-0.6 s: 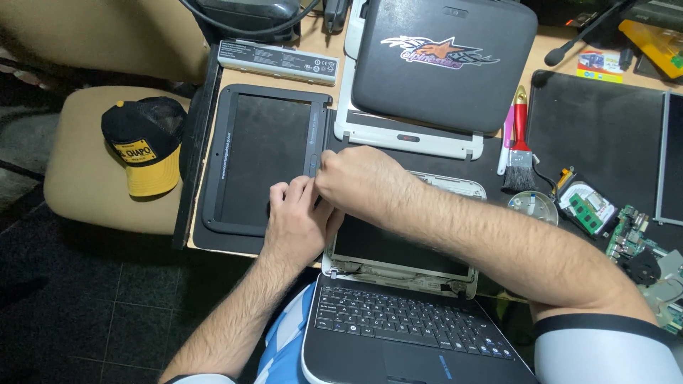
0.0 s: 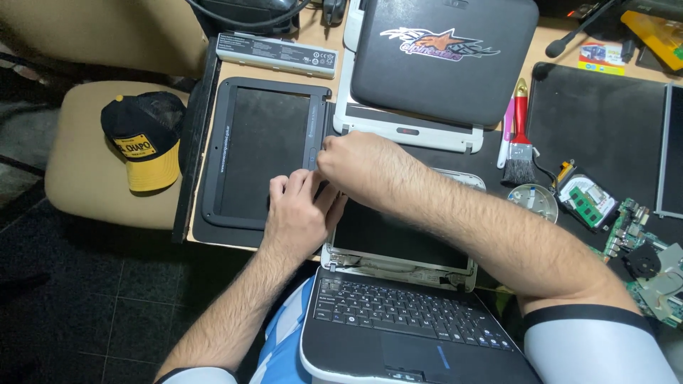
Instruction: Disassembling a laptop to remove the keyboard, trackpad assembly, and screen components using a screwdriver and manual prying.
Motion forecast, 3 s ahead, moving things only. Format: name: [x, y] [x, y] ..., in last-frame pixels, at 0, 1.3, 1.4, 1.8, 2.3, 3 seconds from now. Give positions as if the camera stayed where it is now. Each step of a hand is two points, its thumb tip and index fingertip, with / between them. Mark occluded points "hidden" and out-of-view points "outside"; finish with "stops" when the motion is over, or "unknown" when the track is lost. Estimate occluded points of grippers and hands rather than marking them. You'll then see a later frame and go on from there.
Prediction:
orange-handled screwdriver: hidden [516, 288] [496, 286] [493, 286] [514, 251] [511, 254]
black screen bezel: [265, 155] [265, 155] [265, 155] [265, 155] [265, 155] [277, 138]
left hand: [343, 195]/[332, 192] [340, 234]/[348, 192] [340, 239]/[347, 197] [324, 251]/[326, 243] [300, 227]/[287, 203] [302, 250]/[293, 233]
right hand: [343, 167]/[341, 169] [508, 294]/[511, 261] [482, 284]/[477, 270] [492, 284]/[478, 273] [517, 255]/[512, 261] [500, 261]/[501, 262]

